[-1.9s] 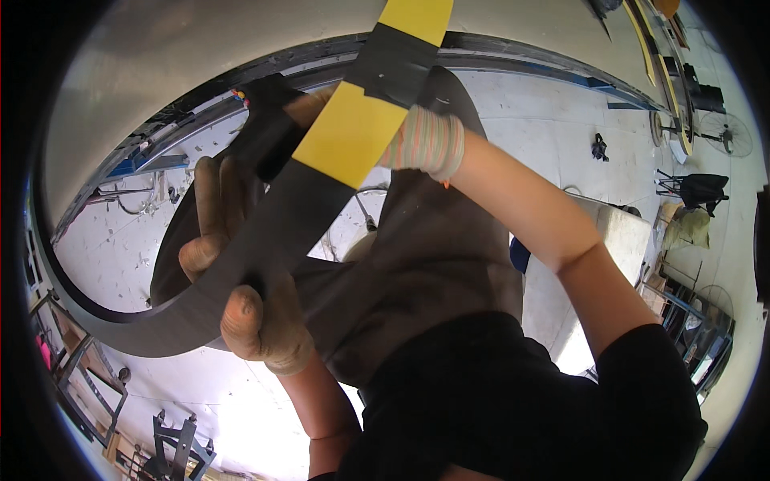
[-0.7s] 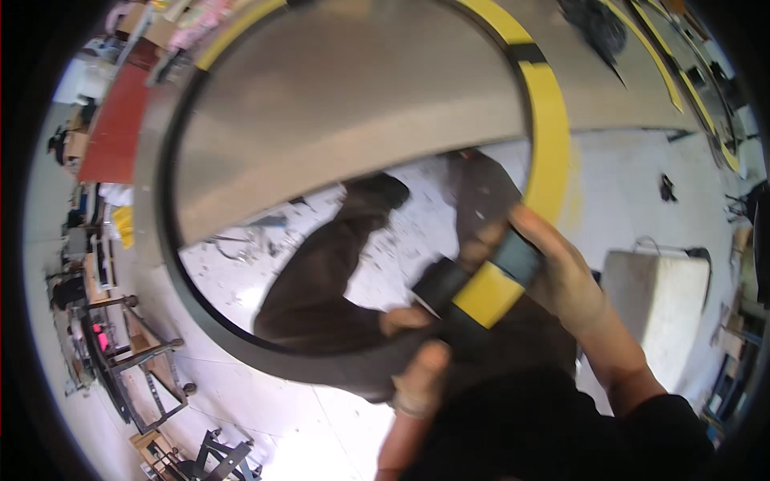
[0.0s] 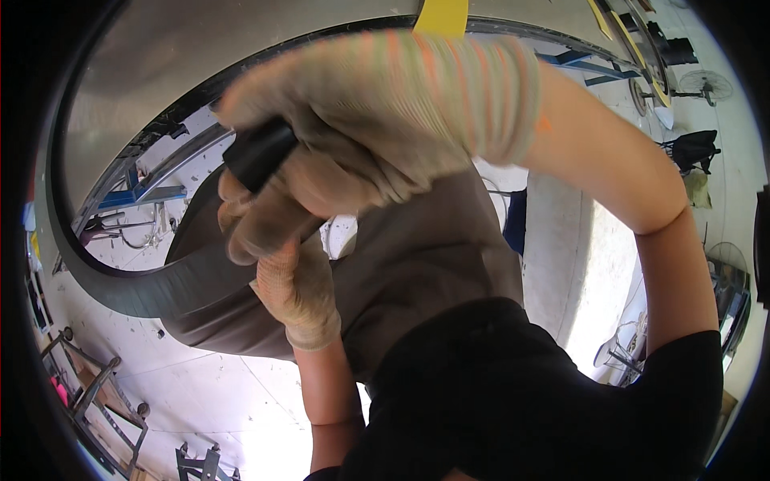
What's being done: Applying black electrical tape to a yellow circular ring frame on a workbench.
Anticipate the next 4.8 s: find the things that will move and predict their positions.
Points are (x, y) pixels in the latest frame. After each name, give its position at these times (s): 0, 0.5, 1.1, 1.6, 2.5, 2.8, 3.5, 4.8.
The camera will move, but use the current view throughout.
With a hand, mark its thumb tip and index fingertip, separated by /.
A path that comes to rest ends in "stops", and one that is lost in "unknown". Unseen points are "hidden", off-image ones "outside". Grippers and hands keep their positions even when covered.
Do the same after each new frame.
yellow ring frame partly wrapped in black tape: (283, 222) (334, 176) (307, 169) (348, 162) (303, 161) (296, 175) (331, 157) (285, 166)
roll of black tape: (260, 153) (298, 152) (289, 144) (304, 134) (302, 112) (345, 196) (275, 128) (275, 112)
left hand: (297, 237)/(262, 181) (274, 232)/(247, 176) (261, 228)/(251, 174) (269, 239)/(259, 176) (303, 192)/(277, 150) (245, 213)/(233, 165) (266, 215)/(271, 154) (242, 223)/(235, 171)
right hand: (274, 148)/(242, 184) (332, 176)/(319, 177) (426, 109)/(325, 95) (334, 188)/(305, 153) (338, 67)/(288, 106) (364, 226)/(347, 175) (459, 105)/(402, 138) (333, 69)/(284, 102)

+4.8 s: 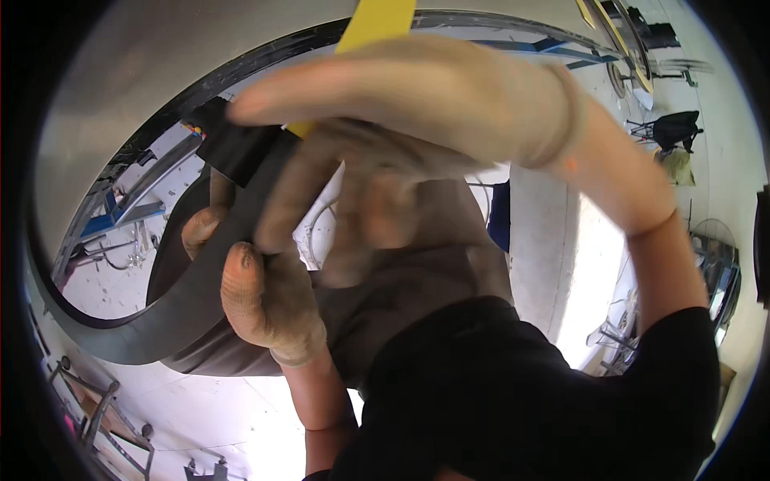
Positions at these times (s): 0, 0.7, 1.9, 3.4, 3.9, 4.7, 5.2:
yellow ring frame partly wrapped in black tape: (259, 192) (272, 209) (287, 179) (275, 188) (265, 176) (243, 186) (252, 180)
roll of black tape: (238, 144) (226, 163) (246, 135) (223, 153) (336, 229) (191, 153) (299, 204)
left hand: (221, 261)/(206, 202) (203, 309)/(193, 228) (218, 277)/(216, 193) (223, 282)/(196, 215) (200, 304)/(171, 233) (226, 244)/(224, 199) (213, 259)/(175, 213)
right hand: (299, 90)/(248, 129) (270, 162)/(238, 149) (326, 148)/(298, 131) (306, 99)/(276, 134) (328, 253)/(346, 236) (297, 146)/(239, 140) (277, 235)/(321, 228)

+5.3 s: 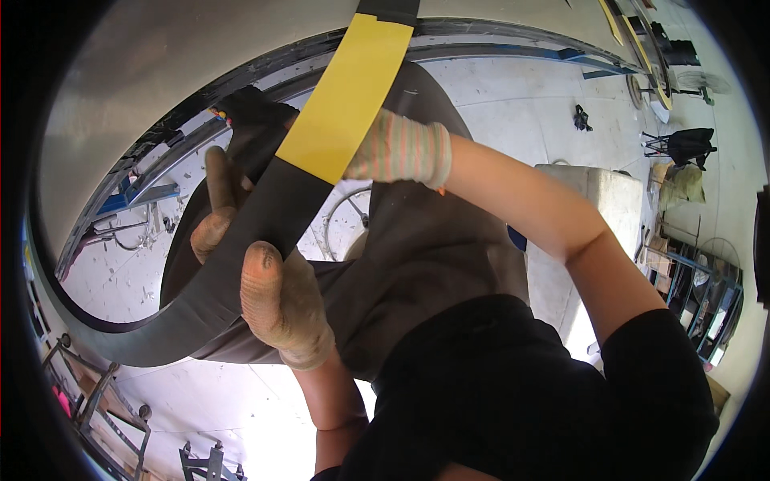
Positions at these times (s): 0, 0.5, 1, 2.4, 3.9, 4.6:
yellow ring frame partly wrapped in black tape: (304, 172) (305, 171) (319, 148) (338, 118) (350, 243) (378, 214)
roll of black tape: (267, 142) (244, 142) (381, 205) (289, 120) (304, 194) (426, 294)
left hand: (252, 253)/(218, 197) (245, 261)/(230, 194) (254, 254)/(220, 191) (283, 224)/(242, 161) (316, 304)/(269, 231) (310, 284)/(277, 219)
right hand: (305, 193)/(288, 176) (456, 86)/(382, 108) (392, 235)/(403, 235) (339, 151)/(331, 128) (446, 254)/(401, 235) (414, 337)/(426, 336)

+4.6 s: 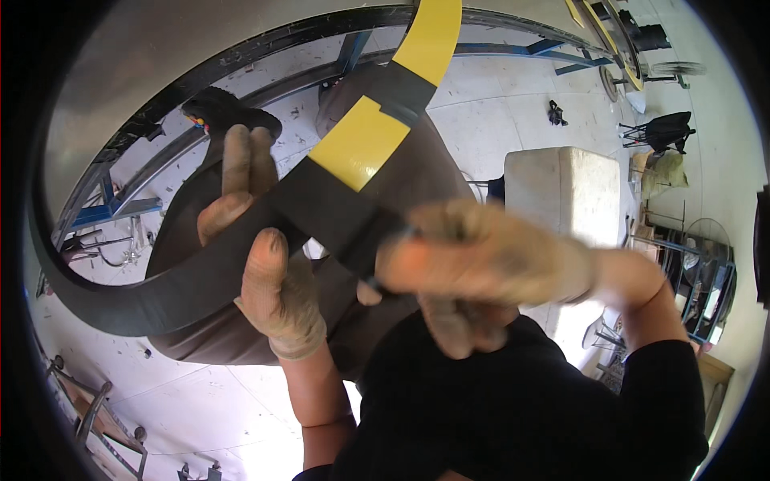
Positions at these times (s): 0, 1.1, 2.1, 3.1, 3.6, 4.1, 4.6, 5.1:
yellow ring frame partly wrapped in black tape: (332, 176) (339, 156) (267, 194) (318, 161) (349, 139) (348, 150) stops
roll of black tape: (383, 250) (377, 219) (299, 119) (348, 196) (441, 253) (152, 37) (194, 11) (169, 4)
left hand: (267, 245)/(239, 185) (254, 252)/(245, 184) (288, 203)/(268, 146) (317, 233)/(285, 175) (431, 254)/(431, 167) (199, 11)/(171, 12) outside/(217, 3) outside
right hand: (366, 285)/(392, 304) (357, 209)/(352, 246) (339, 134)/(289, 93) (355, 224)/(382, 208) (487, 277)/(447, 290) outside outside (505, 23)/(441, 44)

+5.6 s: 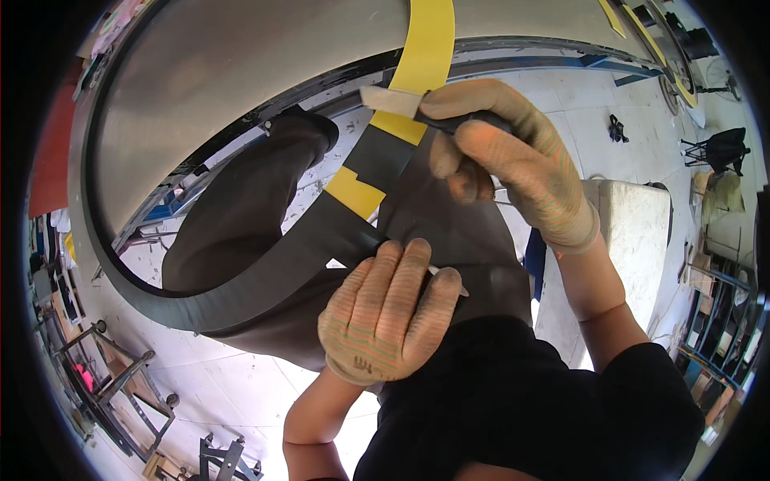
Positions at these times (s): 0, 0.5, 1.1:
roll of black tape: (421, 279) (180, 156) (159, 159)
black-handled knife: (439, 114) (368, 141) (328, 164)
left hand: (444, 276)/(436, 267) (212, 124)/(187, 107) (190, 117)/(154, 88)
right hand: (472, 125)/(432, 111) (427, 138)/(369, 117) (313, 194)/(300, 165)

